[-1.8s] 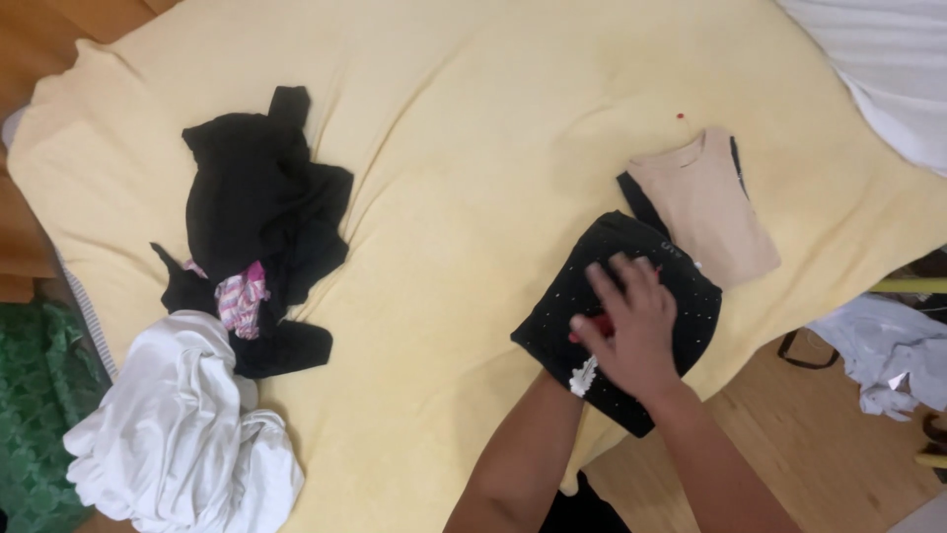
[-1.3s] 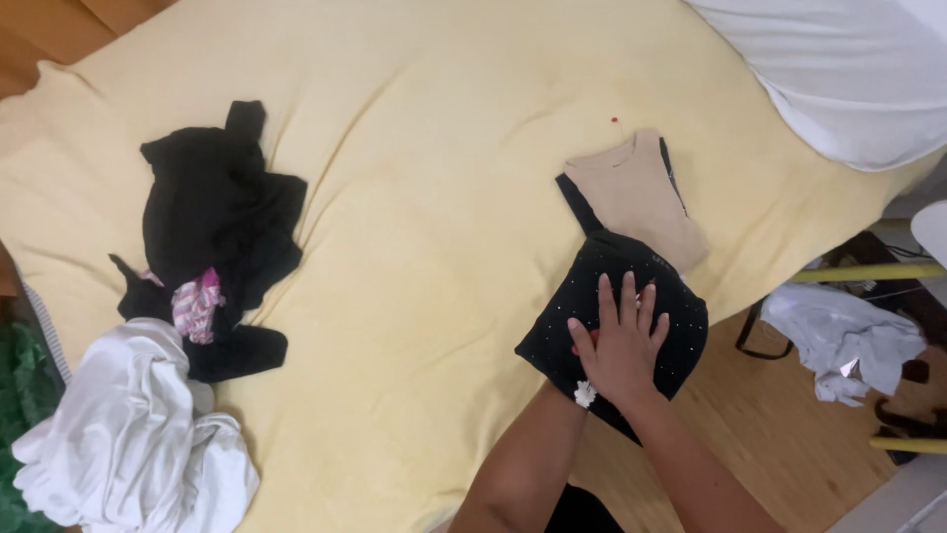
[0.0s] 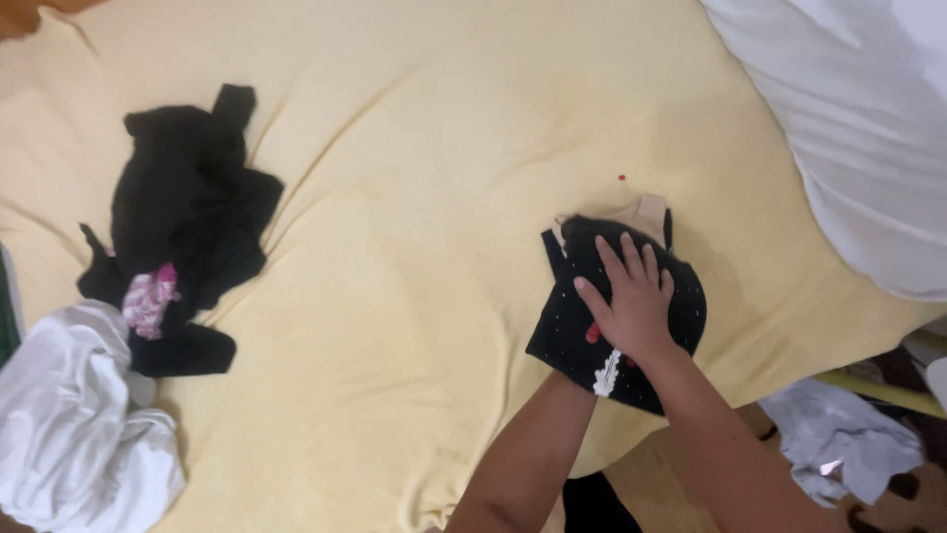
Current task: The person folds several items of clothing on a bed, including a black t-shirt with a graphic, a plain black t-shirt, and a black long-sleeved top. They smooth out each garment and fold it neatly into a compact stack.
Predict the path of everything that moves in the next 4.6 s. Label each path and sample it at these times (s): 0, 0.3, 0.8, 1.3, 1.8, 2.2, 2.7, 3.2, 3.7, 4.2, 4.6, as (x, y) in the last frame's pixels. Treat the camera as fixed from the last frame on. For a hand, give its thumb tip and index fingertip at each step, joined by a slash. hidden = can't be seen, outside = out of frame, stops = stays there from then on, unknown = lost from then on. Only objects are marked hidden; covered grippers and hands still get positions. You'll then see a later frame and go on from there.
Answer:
black t-shirt with rocket graphic: (617, 311) (630, 275) (628, 308) (630, 307) (619, 304) (617, 300) (622, 287) (609, 277) stops
right hand: (578, 284)/(601, 238) (590, 282)/(595, 231) (610, 334)/(606, 295) (606, 330)/(606, 294) (599, 348)/(599, 306) (615, 338)/(615, 301) (596, 336)/(596, 297) (513, 355)/(507, 316) (411, 379)/(400, 341) (356, 386)/(343, 350) (361, 388)/(347, 353)

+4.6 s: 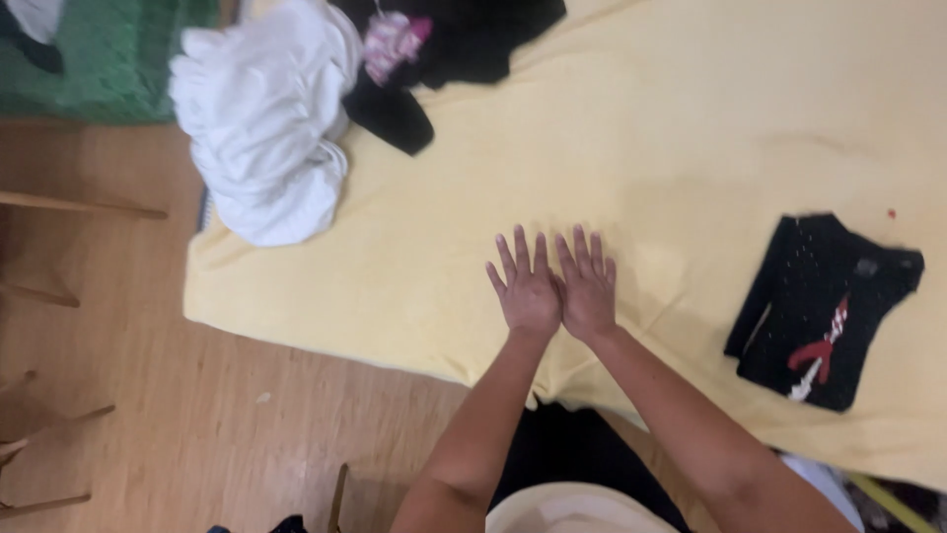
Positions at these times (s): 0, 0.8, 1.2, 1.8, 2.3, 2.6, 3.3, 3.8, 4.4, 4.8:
plain black top with tie hem: (388, 113) (388, 113) (388, 113) (402, 127) (472, 238) (495, 263) (524, 296) (531, 341) outside outside
left hand: (551, 278)/(539, 236) (526, 232)/(508, 187) (473, 168)/(451, 124) (465, 218)/(470, 204) (536, 374)/(546, 362) (549, 406)/(563, 398) (568, 396)/(603, 383) (576, 420)/(592, 410) outside outside
right hand: (552, 277)/(559, 236) (527, 236)/(542, 199) (485, 202)/(496, 160) (493, 236)/(513, 194) (563, 357)/(592, 326) (582, 386)/(594, 365) (593, 411)/(605, 391) (641, 486)/(660, 469) outside outside

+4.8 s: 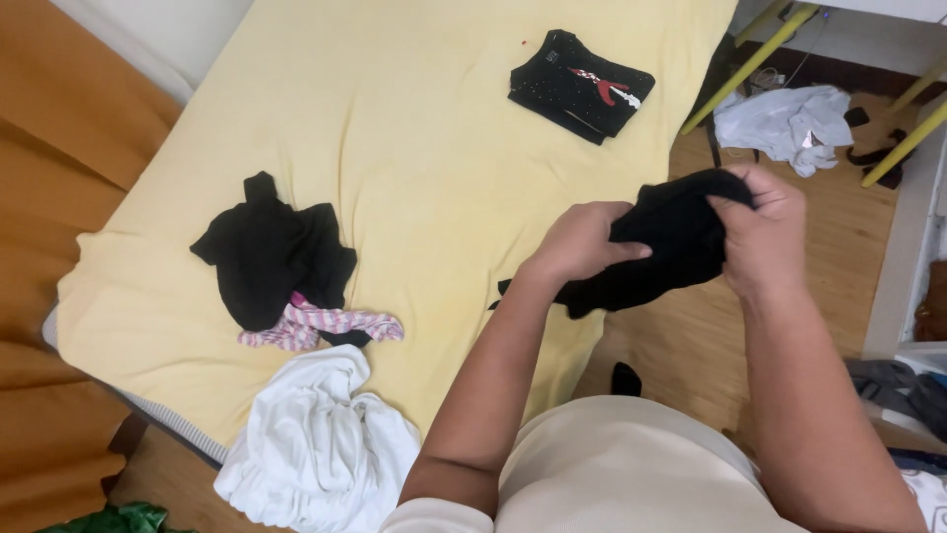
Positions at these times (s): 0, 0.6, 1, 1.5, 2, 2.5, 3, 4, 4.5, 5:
plain black top with tie hem: (663, 241) (707, 243) (684, 198) (581, 216) (616, 182) (609, 228) (588, 219) (531, 276) (509, 206) (481, 54)
left hand: (647, 256)/(640, 220) (564, 229)/(557, 217) (524, 169)/(515, 158) (566, 102)/(592, 95) (621, 145)/(657, 111) (611, 169)/(631, 146) (570, 167)/(566, 159) (481, 229)/(476, 228) (452, 196)/(439, 184) (413, 135)/(418, 120)
right hand: (711, 194)/(709, 179) (916, 182)/(873, 157) (899, 173)/(871, 149) (637, 300)/(591, 281) (670, 183)/(654, 189) (648, 186)/(638, 194) (655, 225)/(653, 212) (617, 279)/(617, 274) (590, 229)/(589, 220) (595, 141)/(581, 112)

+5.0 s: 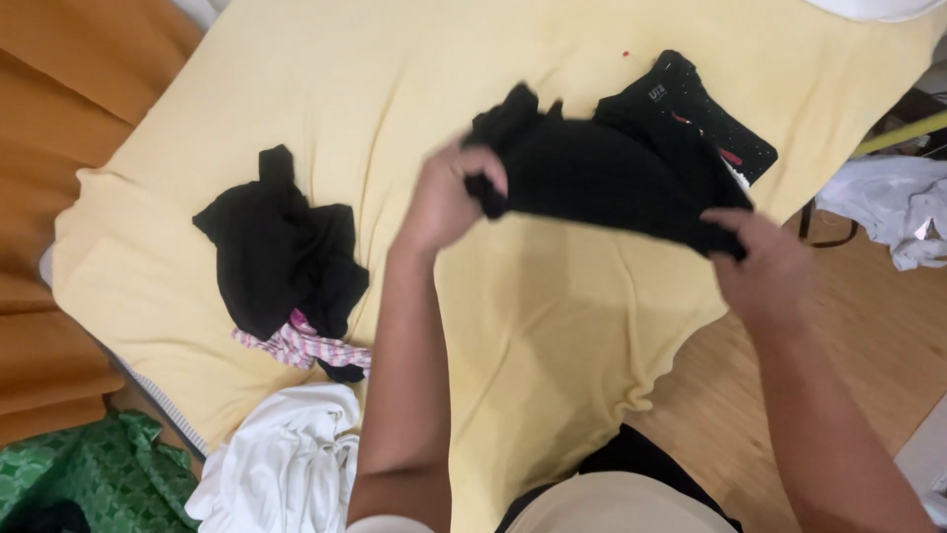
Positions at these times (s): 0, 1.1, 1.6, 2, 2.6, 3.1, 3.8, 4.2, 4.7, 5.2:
plain black top with tie hem: (607, 175) (569, 282) (570, 274) (566, 276) (567, 274) (574, 281) (569, 274) (561, 313) (557, 306) (564, 311)
left hand: (484, 197)/(496, 189) (485, 346)/(489, 340) (510, 295)/(476, 287) (478, 317)/(472, 300) (485, 316)/(471, 302) (484, 325)/(473, 318) (484, 302)/(465, 317) (452, 367)/(440, 364) (501, 282)/(488, 257) (513, 239)/(516, 232)
right hand: (714, 251)/(710, 215) (644, 373)/(643, 361) (648, 350)/(657, 330) (657, 343)/(659, 331) (597, 344)/(594, 325) (623, 364)/(621, 342) (627, 354)/(625, 335) (630, 387)/(618, 375) (615, 307)/(609, 289) (607, 272)/(607, 262)

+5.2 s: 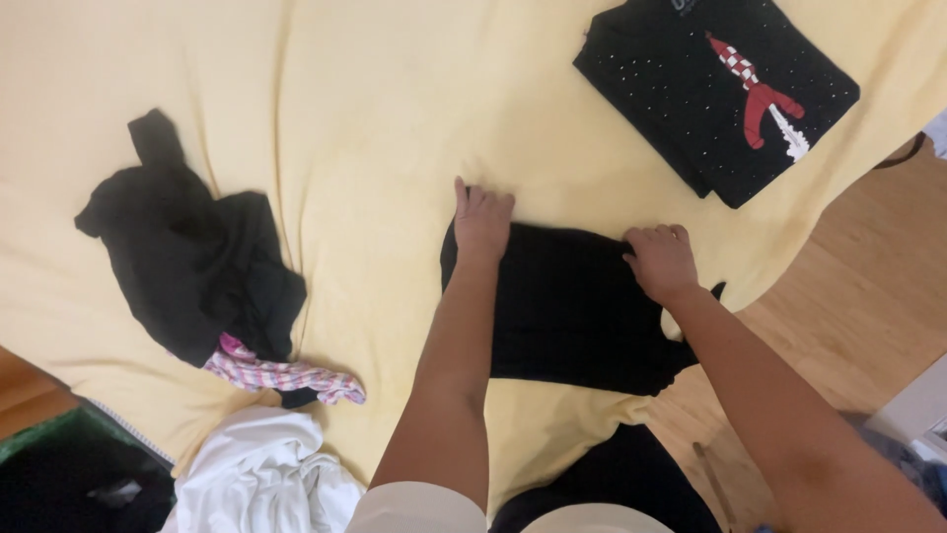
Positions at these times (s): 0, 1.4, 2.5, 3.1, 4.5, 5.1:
plain black top with tie hem: (570, 306) (555, 316) (571, 328) (560, 329) (586, 336) (602, 321)
left hand: (501, 213)/(506, 199) (452, 290)/(421, 276) (601, 378)/(612, 360) (615, 381)/(617, 362) (673, 352)/(649, 314) (717, 351)/(702, 317)
right hand: (626, 255)/(626, 239) (592, 364)/(586, 311) (589, 437)/(582, 403) (603, 426)/(606, 394) (753, 333)/(721, 314) (808, 348)/(767, 317)

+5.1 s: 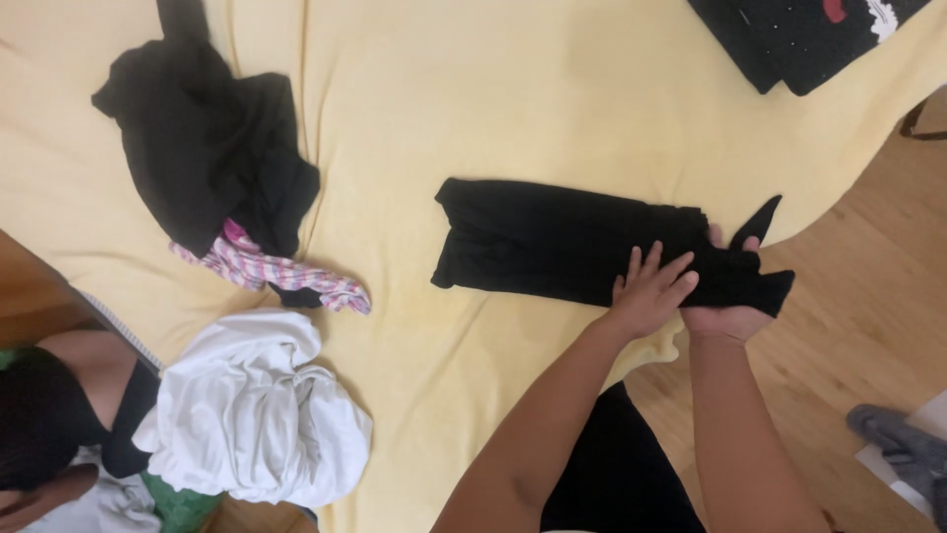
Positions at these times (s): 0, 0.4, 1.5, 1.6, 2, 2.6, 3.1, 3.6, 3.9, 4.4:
plain black top with tie hem: (589, 246) (547, 241) (547, 246) (552, 246) (620, 256) (539, 241) (548, 230) (529, 227) (546, 264) (579, 357)
left hand: (696, 274)/(688, 250) (550, 239)/(595, 224) (584, 247)/(567, 222) (577, 235)/(569, 212) (583, 243)/(606, 239) (521, 254)/(513, 227) (518, 244)/(481, 211) (520, 219)/(494, 215) (532, 200)/(507, 186) (599, 235)/(581, 191)
right hand: (786, 276)/(749, 244) (606, 291)/(611, 235) (641, 256)/(669, 238) (642, 266)/(665, 254) (723, 279)/(738, 261) (546, 274)/(560, 223) (564, 277)/(592, 234) (548, 252)/(555, 203) (507, 360)/(471, 311) (508, 391)/(518, 328)

